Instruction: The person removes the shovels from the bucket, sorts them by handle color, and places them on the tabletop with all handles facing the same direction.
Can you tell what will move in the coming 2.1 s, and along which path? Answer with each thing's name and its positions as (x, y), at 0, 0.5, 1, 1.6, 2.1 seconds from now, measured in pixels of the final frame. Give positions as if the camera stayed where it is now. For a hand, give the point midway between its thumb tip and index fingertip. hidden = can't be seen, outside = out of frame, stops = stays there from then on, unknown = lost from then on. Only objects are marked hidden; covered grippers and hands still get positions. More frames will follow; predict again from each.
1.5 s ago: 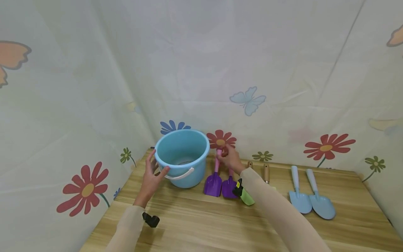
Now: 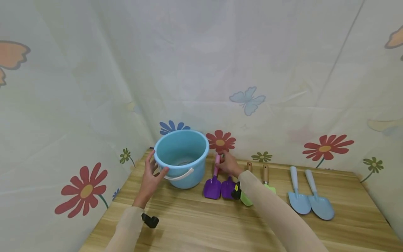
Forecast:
right hand: (213, 158) (213, 159) (212, 155) (217, 155) (230, 159)

